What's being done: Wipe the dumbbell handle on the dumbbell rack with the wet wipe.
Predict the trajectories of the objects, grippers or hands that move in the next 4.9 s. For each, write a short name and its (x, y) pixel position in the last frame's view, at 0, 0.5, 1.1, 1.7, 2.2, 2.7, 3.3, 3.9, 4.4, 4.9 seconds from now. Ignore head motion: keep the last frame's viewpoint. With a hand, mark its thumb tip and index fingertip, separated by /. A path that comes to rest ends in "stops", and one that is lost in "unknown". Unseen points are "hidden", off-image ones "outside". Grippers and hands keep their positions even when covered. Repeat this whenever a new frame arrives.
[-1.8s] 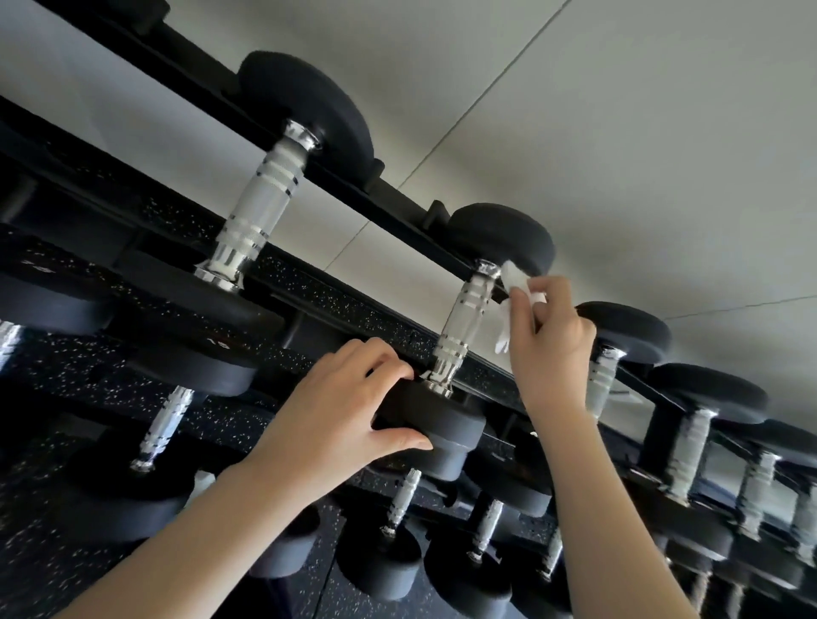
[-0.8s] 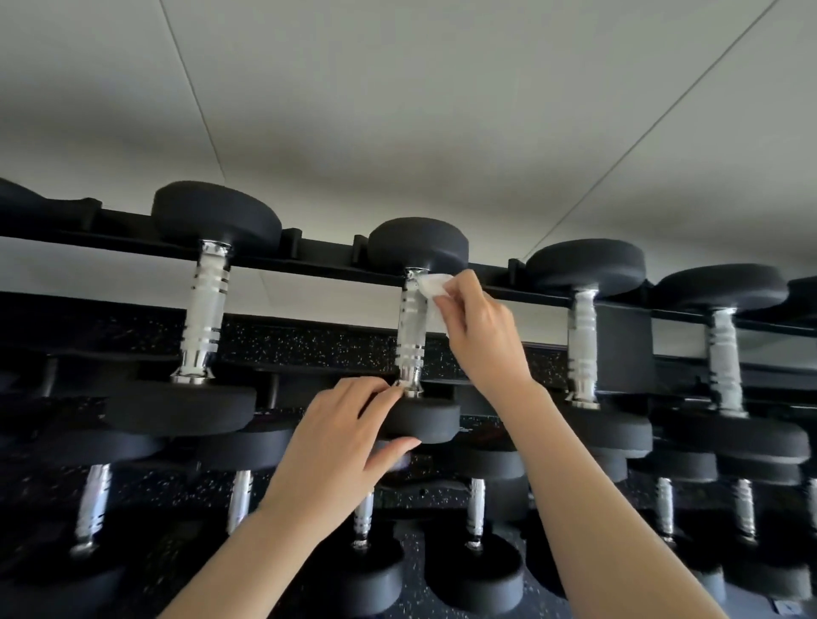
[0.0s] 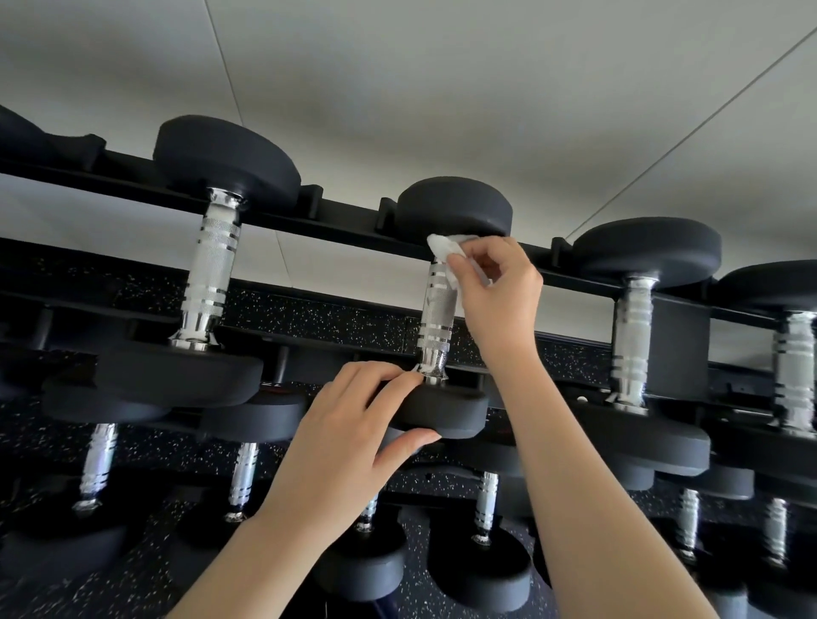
white wet wipe: (447, 249) (427, 346) (448, 359) (463, 269) (471, 254) (468, 278) (458, 325) (454, 349) (408, 360) (413, 355)
left hand: (433, 425)/(418, 373) (435, 425)/(415, 374) (435, 425)/(413, 382) (436, 423)/(415, 380) (436, 424)/(416, 381) (437, 424)/(414, 379) (437, 421)/(413, 379) (435, 425)/(413, 379) (408, 426)/(393, 378) (406, 427)/(394, 370)
right hand: (453, 256)/(454, 257) (424, 352)/(435, 350) (447, 369)/(451, 367) (463, 274)/(466, 273) (466, 259)/(467, 265) (455, 285)/(444, 272) (446, 329)/(435, 323) (452, 364)/(451, 364) (411, 364)/(411, 358) (390, 355)/(402, 359)

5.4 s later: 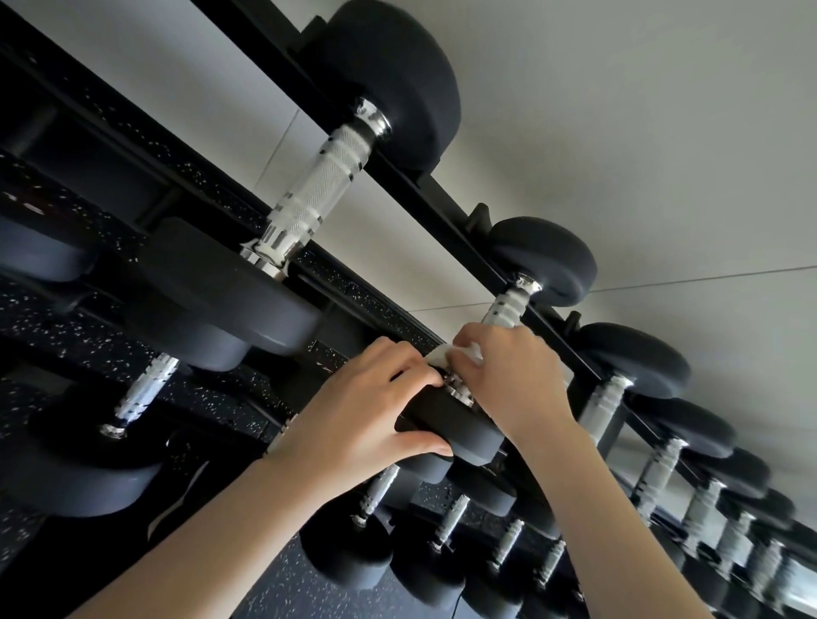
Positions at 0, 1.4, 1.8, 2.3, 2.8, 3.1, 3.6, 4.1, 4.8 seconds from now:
white wet wipe: (447, 355) (632, 437) (653, 459) (626, 380) (615, 392) (583, 442) (583, 465) (594, 450) (624, 397)
left hand: (451, 441)/(434, 383) (567, 483)/(537, 426) (603, 524)/(564, 464) (601, 530)/(572, 465) (604, 531)/(584, 470) (610, 532)/(581, 474) (614, 535)/(589, 478) stops
right hand: (452, 341)/(456, 340) (637, 441)/(638, 445) (660, 467)/(658, 465) (637, 390)/(630, 388) (618, 400)/(620, 402) (584, 446)/(593, 449) (582, 470)/(588, 473) (590, 450)/(597, 452) (615, 398)/(624, 406)

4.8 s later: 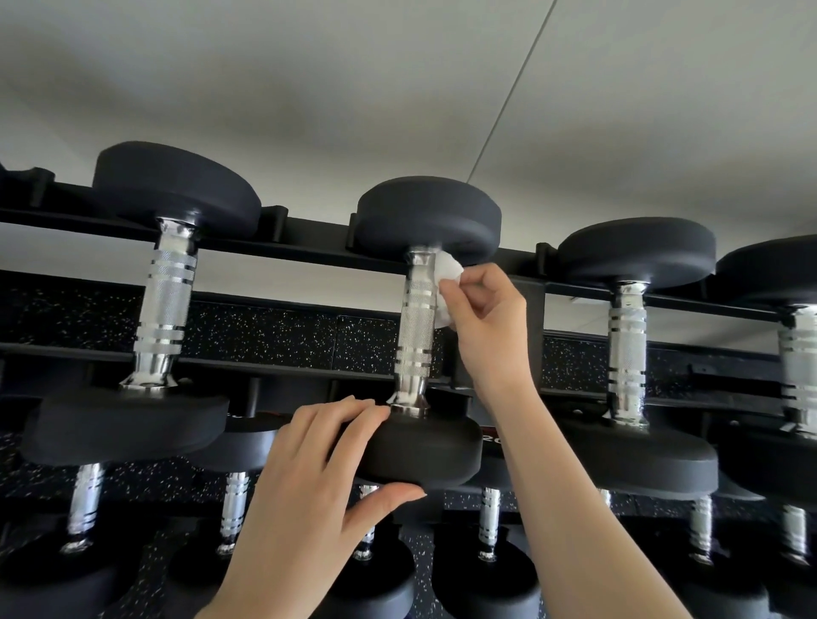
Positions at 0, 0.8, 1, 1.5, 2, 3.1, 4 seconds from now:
white wet wipe: (446, 276) (446, 292) (443, 322) (440, 367) (423, 383) (384, 380) (397, 300)
left hand: (421, 476)/(389, 409) (421, 480)/(388, 408) (420, 478)/(385, 407) (420, 478)/(388, 406) (420, 482)/(388, 411) (380, 476)/(370, 405) (375, 473)/(365, 410)
right hand: (442, 283)/(447, 286) (439, 300)/(440, 302) (432, 328)/(439, 335) (433, 374)/(448, 377) (426, 399)/(420, 390) (372, 382)/(385, 381) (383, 298)/(393, 289)

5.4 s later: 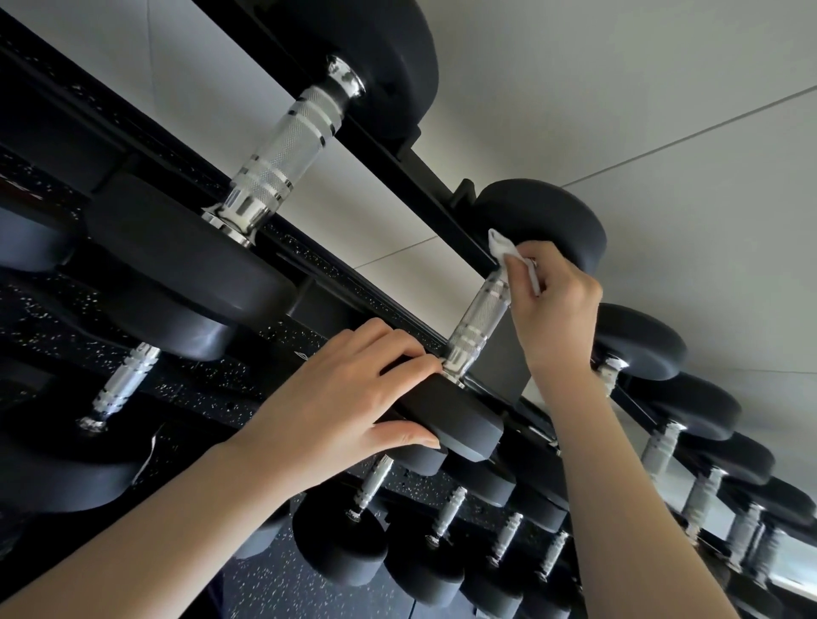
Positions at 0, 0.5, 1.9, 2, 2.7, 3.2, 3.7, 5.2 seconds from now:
white wet wipe: (507, 251) (518, 318) (624, 365) (622, 364) (588, 398) (578, 451) (591, 434) (595, 390)
left hand: (439, 429)/(430, 365) (445, 438)/(429, 363) (611, 520)/(584, 465) (613, 521)/(586, 466) (613, 520)/(583, 467) (610, 521)/(587, 467) stops
right hand: (516, 253)/(520, 260) (522, 311)/(527, 318) (628, 376)/(630, 366) (625, 374)/(629, 366) (593, 402)/(598, 403) (577, 456)/(586, 457) (586, 436)/(600, 436) (576, 393)/(584, 385)

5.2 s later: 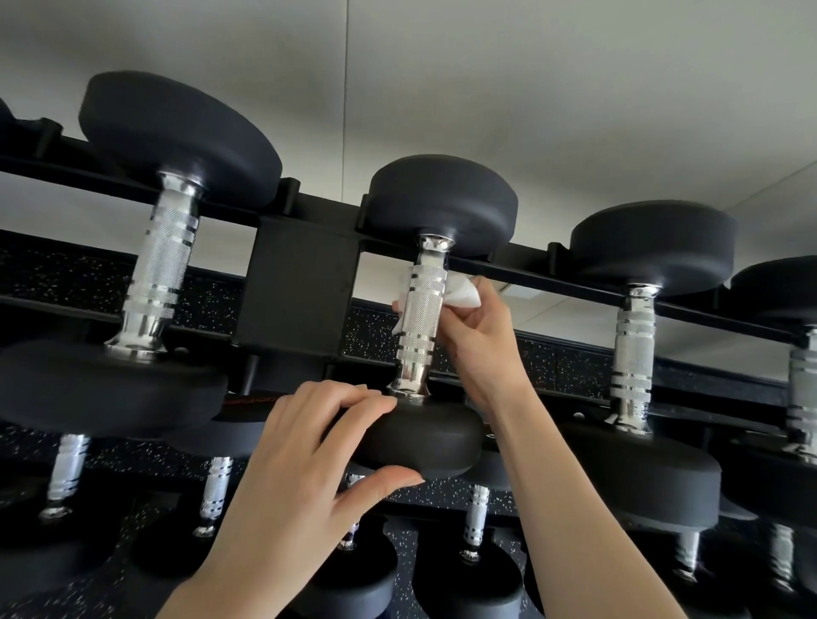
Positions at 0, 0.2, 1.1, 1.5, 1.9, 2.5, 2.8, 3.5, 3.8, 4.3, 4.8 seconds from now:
white wet wipe: (456, 292) (451, 321) (423, 374) (387, 388) (381, 366) (386, 367) (388, 336) (405, 256) (410, 245) (452, 261) (569, 320)
left hand: (416, 466)/(392, 399) (419, 461)/(393, 397) (416, 464)/(392, 398) (380, 463)/(359, 396) (378, 461)/(357, 396) (379, 466)/(353, 397) (376, 460)/(355, 392) (378, 460)/(354, 392) (378, 460)/(356, 392) (375, 459)/(357, 393) (441, 463)/(411, 397)
right hand: (427, 307)/(436, 292) (421, 337)/(436, 328) (432, 389)/(426, 381) (403, 390)/(388, 391) (376, 369)/(382, 366) (367, 369)/(382, 361) (376, 333)/(393, 337) (407, 250)/(413, 264) (410, 236)/(416, 243) (454, 255)/(462, 264) (578, 326)/(575, 326)

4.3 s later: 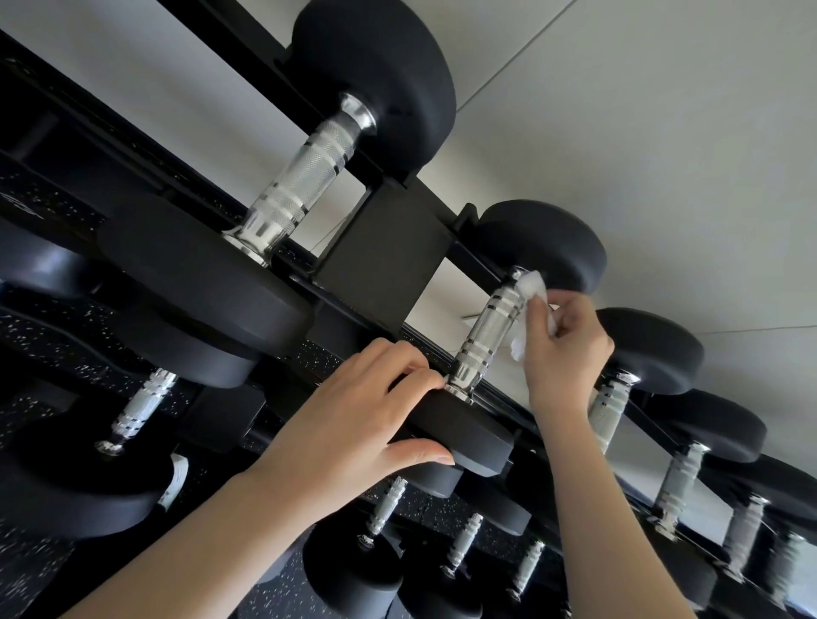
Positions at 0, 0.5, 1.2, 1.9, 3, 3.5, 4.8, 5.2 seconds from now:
white wet wipe: (531, 299) (627, 389) (645, 384) (630, 379) (601, 476) (614, 429) (607, 394) (593, 425)
left hand: (454, 445)/(437, 380) (529, 468)/(492, 403) (638, 542)/(603, 490) (637, 539)/(608, 488) (635, 541)/(602, 491) (638, 542)/(602, 492) (640, 538)/(610, 493) (637, 539)/(611, 493)
right hand: (538, 296)/(538, 305) (630, 396)/(630, 396) (652, 393)/(651, 388) (634, 392)/(636, 385) (592, 478)/(610, 481) (608, 434)/(622, 433) (591, 398)/(589, 387) (571, 435)/(581, 422)

